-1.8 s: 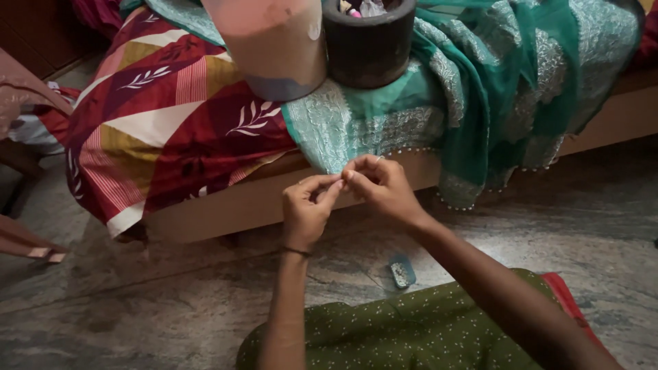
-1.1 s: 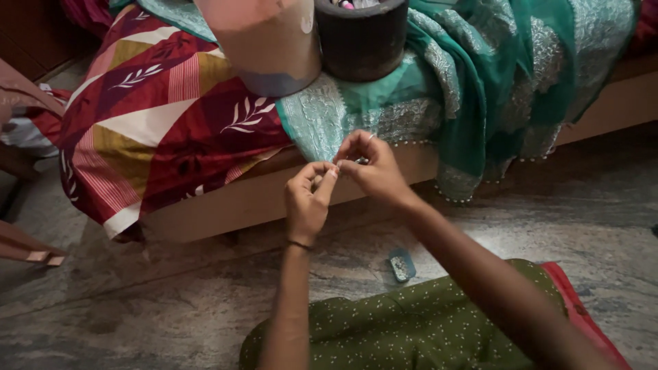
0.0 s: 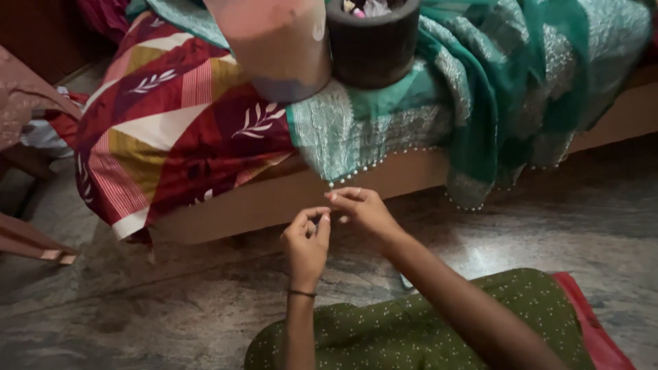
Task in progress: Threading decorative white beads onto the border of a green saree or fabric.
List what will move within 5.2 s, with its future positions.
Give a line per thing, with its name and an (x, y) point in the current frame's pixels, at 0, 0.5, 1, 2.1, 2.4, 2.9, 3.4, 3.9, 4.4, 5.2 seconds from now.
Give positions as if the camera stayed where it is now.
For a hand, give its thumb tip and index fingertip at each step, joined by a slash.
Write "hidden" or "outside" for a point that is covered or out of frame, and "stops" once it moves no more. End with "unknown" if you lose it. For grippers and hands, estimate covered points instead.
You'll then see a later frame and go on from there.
green saree with silver border: (465, 90) (460, 81) (461, 86) (466, 102) (462, 101) (463, 100) (454, 102) (456, 104) (460, 101) (461, 99)
green thread with needle: (331, 200) (331, 199) (327, 199) (348, 188) (351, 180) (347, 182) (341, 197) (338, 198) (345, 193) (347, 193)
left hand: (327, 215)/(327, 211) (326, 216)/(329, 215) (323, 211)/(323, 213) (346, 188)/(343, 186) (348, 183)/(345, 181) (339, 182)/(343, 182) (331, 211)/(334, 211) (322, 204)/(319, 206) (337, 196)/(345, 196) (338, 193)/(341, 194)
right hand: (335, 197)/(328, 196) (348, 195)/(344, 189) (345, 208)/(342, 200) (352, 179)/(349, 179) (358, 181)/(356, 171) (353, 188)/(352, 179) (356, 194)/(355, 196) (358, 188)/(354, 192) (358, 187)/(354, 189) (356, 194)/(354, 190)

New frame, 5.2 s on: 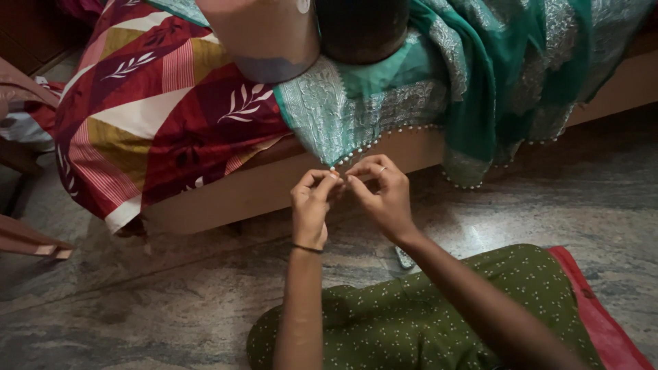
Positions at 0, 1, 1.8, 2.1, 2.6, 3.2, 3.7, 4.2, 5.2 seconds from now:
green saree with silver border: (460, 74) (452, 83) (446, 81) (452, 81) (452, 82) (454, 83) (452, 83) (459, 87) (470, 109)
left hand: (333, 176)/(335, 177) (297, 166)/(320, 186) (332, 163)/(331, 171) (338, 176)/(337, 171) (333, 174)/(334, 175) (326, 189)/(324, 181) (319, 184)/(321, 186) (340, 186)/(338, 199) (335, 184)/(333, 177)
right hand: (351, 177)/(349, 173) (344, 179)/(343, 174) (343, 176)/(344, 171) (347, 166)/(342, 168) (349, 176)/(350, 172) (344, 185)/(341, 184) (352, 171)/(348, 179) (350, 170)/(347, 172) (456, 330)/(459, 339)

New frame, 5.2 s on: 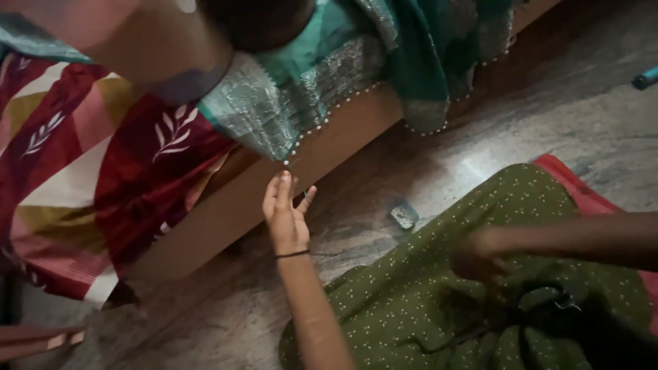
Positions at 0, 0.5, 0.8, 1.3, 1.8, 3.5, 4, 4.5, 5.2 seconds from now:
green saree with silver border: (391, 57) (403, 60) (395, 45) (376, 43) (377, 34) (361, 32) (354, 40) (353, 48) (356, 69)
black-handled metal scissors: (519, 311) (489, 323) (460, 284) (375, 170) (361, 165) hidden hidden hidden (416, 300)
green thread with needle: (288, 171) (292, 164) (283, 174) (282, 179) (284, 182) hidden hidden hidden (348, 257)
left hand: (286, 180)/(283, 173) (288, 173)/(290, 170) (281, 179)/(283, 175) (281, 186)/(283, 182) (283, 187)/(286, 185) (278, 174)/(273, 174) (282, 171)/(277, 178) (284, 172)/(284, 174) (328, 219)/(330, 215)
right hand: (461, 273)/(466, 279) (526, 319)/(521, 312) (506, 255)/(490, 244) (412, 200)/(427, 177) (399, 192)/(411, 169) unknown

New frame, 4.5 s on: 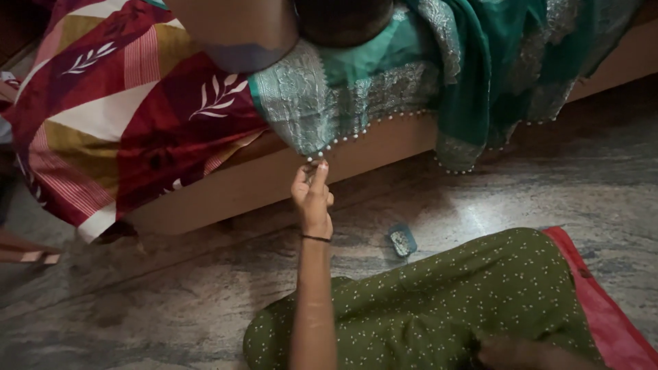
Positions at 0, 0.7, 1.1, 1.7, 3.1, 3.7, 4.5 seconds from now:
green saree with silver border: (444, 64) (440, 85) (440, 85) (440, 85) (435, 66) (438, 66) (441, 66)
green thread with needle: hidden (358, 264) (384, 260) (445, 241) (433, 247) stops
left hand: (322, 164)/(321, 166) (350, 221)/(352, 218) (287, 257)/(288, 256) (314, 242)/(311, 243) (297, 170)/(270, 147) (296, 177)/(273, 156) (302, 173)/(270, 147)

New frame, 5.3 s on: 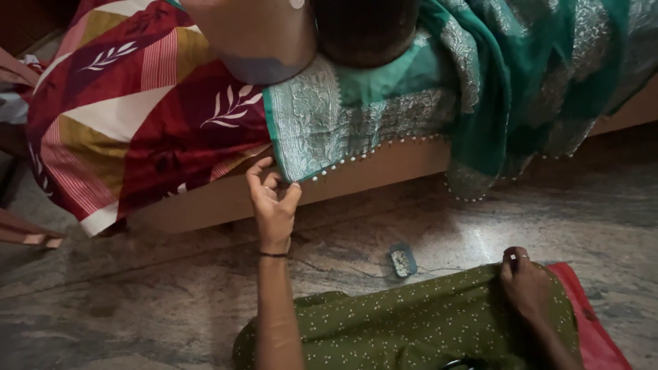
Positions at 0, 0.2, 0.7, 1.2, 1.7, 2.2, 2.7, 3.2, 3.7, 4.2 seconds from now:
green saree with silver border: (463, 82) (464, 86) (462, 87) (462, 86) (462, 88) (459, 88) (464, 85) (457, 46) stops
left hand: (297, 184)/(272, 158) (298, 184)/(272, 155) (302, 183)/(273, 153) (298, 185)/(276, 159) (295, 188)/(279, 163) (302, 186)/(284, 163) (296, 187)/(281, 165) (279, 186)/(278, 168) (324, 240)/(331, 239) (383, 250)/(394, 251)

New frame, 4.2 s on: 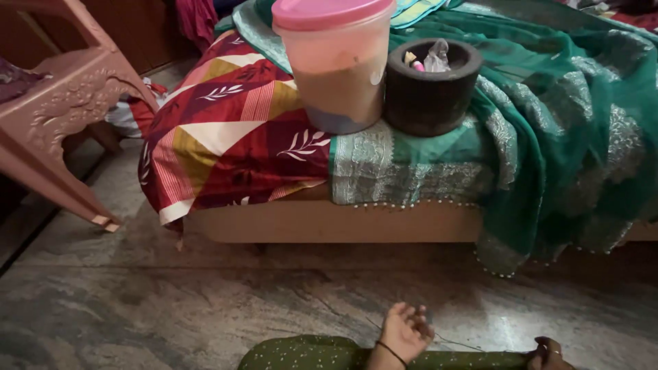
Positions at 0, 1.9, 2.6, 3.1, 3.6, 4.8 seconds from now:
green thread with needle: (463, 345) hidden hidden hidden hidden outside
left hand: (403, 303)/(414, 308) (412, 330)/(412, 321) (406, 335)/(403, 333) (405, 333)/(401, 332) (406, 330)/(404, 331) outside

